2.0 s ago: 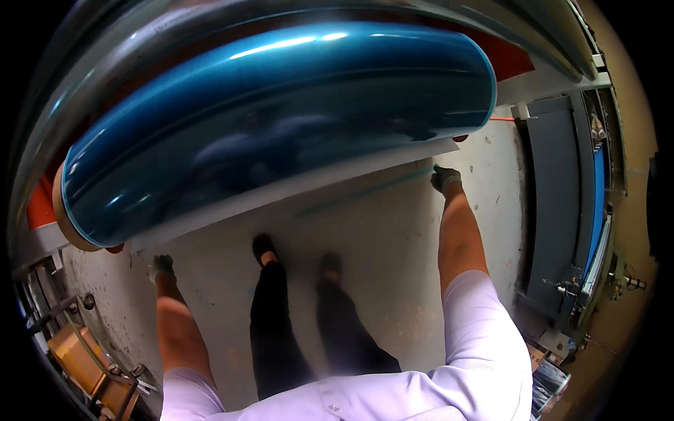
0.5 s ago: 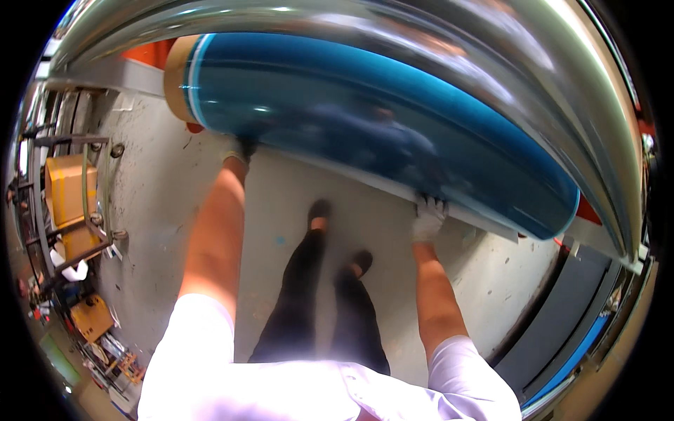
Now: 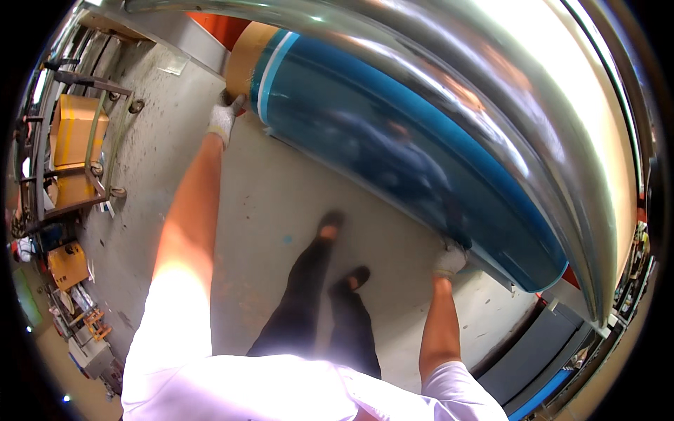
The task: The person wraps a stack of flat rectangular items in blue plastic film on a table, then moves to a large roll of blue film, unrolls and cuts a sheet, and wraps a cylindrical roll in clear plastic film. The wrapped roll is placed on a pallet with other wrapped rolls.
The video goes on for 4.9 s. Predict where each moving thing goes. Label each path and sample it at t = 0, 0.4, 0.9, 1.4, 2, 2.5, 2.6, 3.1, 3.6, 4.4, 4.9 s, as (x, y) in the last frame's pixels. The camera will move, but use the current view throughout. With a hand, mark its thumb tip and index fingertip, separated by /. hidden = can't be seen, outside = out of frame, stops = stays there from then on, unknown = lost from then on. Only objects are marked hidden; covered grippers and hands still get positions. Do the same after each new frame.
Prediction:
large roll of blue film on a cardboard core: (395, 147) (414, 143) (418, 162) (406, 147) (485, 215) (535, 265) (536, 266) (535, 259) (534, 254) (566, 300) (552, 278)
left hand: (245, 92)/(235, 88) (257, 51)/(242, 55) (318, 87)/(310, 70) (333, 97)/(313, 59) (463, 210)/(465, 167) (461, 204)/(478, 161) (462, 203)/(481, 161) unknown
right hand: (445, 241)/(447, 239) (477, 237)/(479, 236) (502, 210)/(511, 208) (503, 207)/(515, 205) (491, 200)/(506, 195) (478, 288)/(496, 286) (461, 283)/(482, 283) (441, 231)/(457, 233) (416, 244)/(410, 235) (540, 325)/(540, 322) (548, 270)/(549, 269)

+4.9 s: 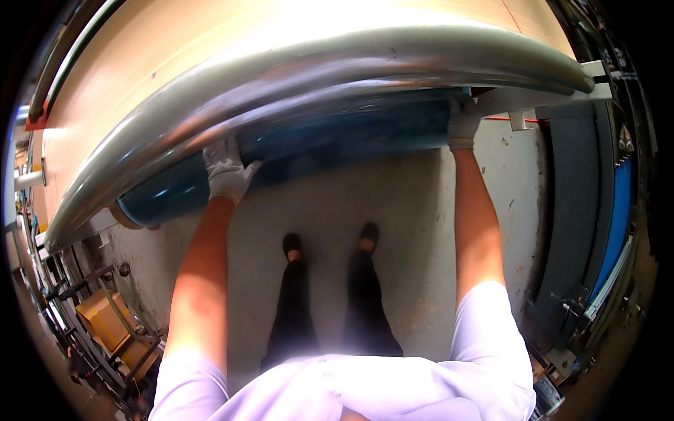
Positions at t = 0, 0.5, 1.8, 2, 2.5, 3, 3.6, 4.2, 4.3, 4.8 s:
large roll of blue film on a cardboard core: (300, 145) (295, 144) (193, 192) (156, 213) (139, 211) (131, 224) stops
black marker pen: (43, 171) (43, 171) (43, 171) (43, 171) (43, 171) (43, 171) (43, 171) (45, 179) (46, 180) (90, 292)
left hand: (256, 165)/(226, 133) (265, 166)/(241, 133) (166, 184)/(141, 185) (166, 185)/(146, 182) (152, 201)/(139, 188) (139, 300)/(140, 295) (124, 298)/(131, 303) (124, 304)/(131, 308) (117, 293)/(125, 296) (101, 294)/(103, 284)
right hand: (448, 98)/(449, 96) (440, 89)/(453, 86) (317, 122)/(329, 97) (185, 169)/(197, 151) (158, 164)/(164, 158) (183, 169)/(189, 163) (36, 208)/(36, 207) (54, 159)/(56, 145) (51, 165)/(54, 155) (97, 292)/(97, 288)

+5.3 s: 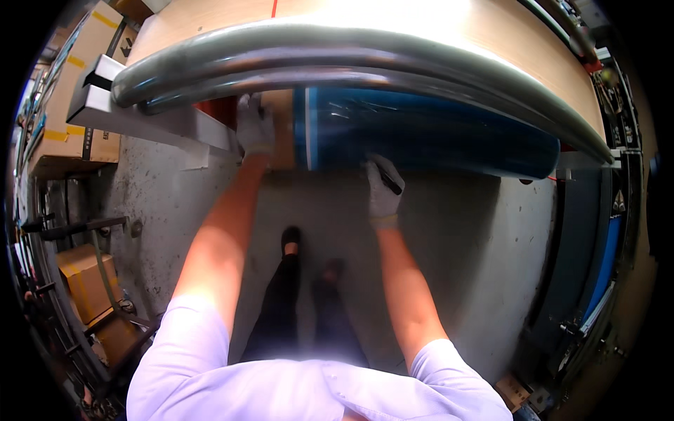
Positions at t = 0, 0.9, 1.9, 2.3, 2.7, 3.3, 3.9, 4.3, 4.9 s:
large roll of blue film on a cardboard core: (405, 132) (404, 142) (417, 140) (443, 136) (438, 139) (416, 150) stops
black marker pen: (385, 180) (369, 147) (481, 232) (542, 227) (555, 192) (550, 183) (548, 184) (551, 202) (606, 206)
left hand: (272, 107)/(262, 104) (274, 99)/(270, 105) (309, 86)/(288, 82) (509, 136)/(510, 120) (525, 140)/(525, 127) (526, 140)/(525, 128) (526, 141)/(525, 128) (523, 140)/(522, 127) (577, 198)/(573, 187)
right hand: (371, 166)/(371, 159) (357, 135)/(359, 128) (474, 220)/(475, 216) (541, 215)/(540, 211) (554, 181)/(553, 179) (549, 173)/(549, 171) (547, 174)/(547, 172) (552, 189)/(550, 187) (607, 200)/(603, 198)

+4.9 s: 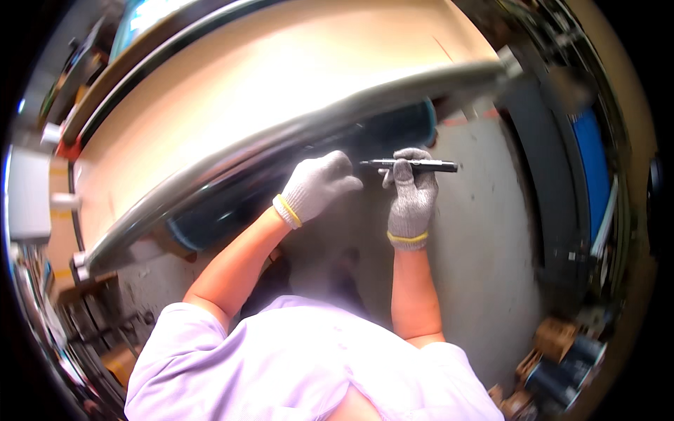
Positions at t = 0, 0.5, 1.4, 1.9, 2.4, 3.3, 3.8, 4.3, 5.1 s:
large roll of blue film on a cardboard core: (300, 174) (300, 174) (300, 174) (300, 174) (302, 186) (305, 209) (292, 210) (308, 204) (334, 235)
black marker pen: (413, 165) (174, 165) (94, 189) (90, 203) (90, 203) hidden hidden hidden hidden
left hand: (355, 183)/(343, 175) (159, 201)/(167, 187) (91, 200)/(92, 203) (141, 265)/(144, 269) (163, 226)/(162, 231) (162, 252)/(163, 258) (185, 294)/(179, 299) (261, 287)/(261, 273) (340, 255)/(322, 271)
right hand: (397, 161)/(397, 158) (148, 192)/(151, 180) (141, 203)/(142, 205) (313, 207)/(309, 193) (385, 132)/(394, 124) (432, 103)/(433, 105) (440, 123)/(439, 126) (455, 109)/(451, 112) (416, 208)/(419, 190)

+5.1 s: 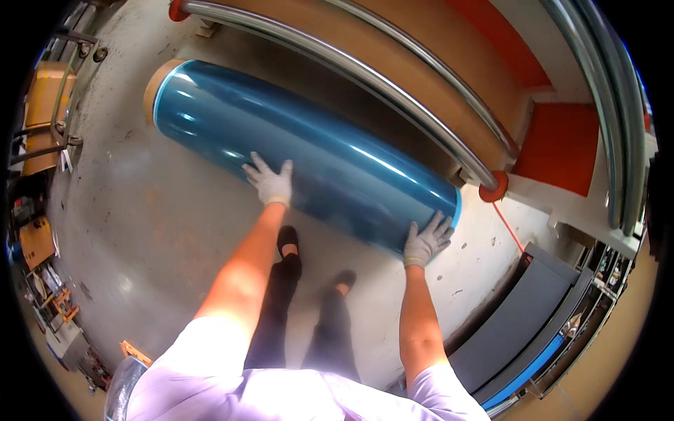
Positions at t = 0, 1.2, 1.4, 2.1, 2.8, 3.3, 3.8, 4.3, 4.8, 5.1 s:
large roll of blue film on a cardboard core: (305, 153) (279, 187) (249, 209) hidden hidden hidden hidden hidden (63, 358) (75, 374)
left hand: (293, 162)/(254, 152) (259, 309)/(247, 303) (310, 329)/(281, 304) unknown
right hand: (415, 225)/(440, 215) (402, 253)/(393, 247) (405, 289)/(402, 269) unknown

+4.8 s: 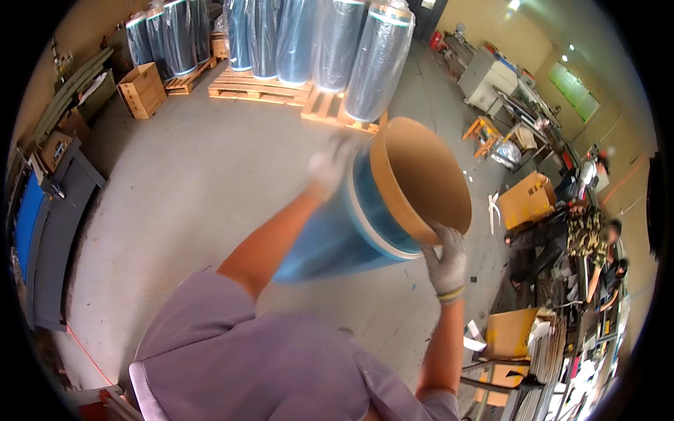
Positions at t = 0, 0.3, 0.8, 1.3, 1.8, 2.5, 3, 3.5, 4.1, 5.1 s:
large roll of blue film on a cardboard core: (369, 210) (358, 164) (337, 119) (309, 91) (290, 60) (289, 38) stops
left hand: (343, 151)/(344, 141) (255, 249)/(248, 249) (236, 287)/(235, 298) (191, 150)/(191, 157) (200, 126)/(198, 134) (229, 80)/(225, 84) outside outside stops
right hand: (418, 241)/(430, 224) (405, 167)/(411, 162) (399, 94)/(399, 94) (321, 40)/(336, 40) (292, 26)/(297, 29) (296, 16)/(296, 23) (304, 16)/(307, 15) outside outside (367, 5)/(374, 7)

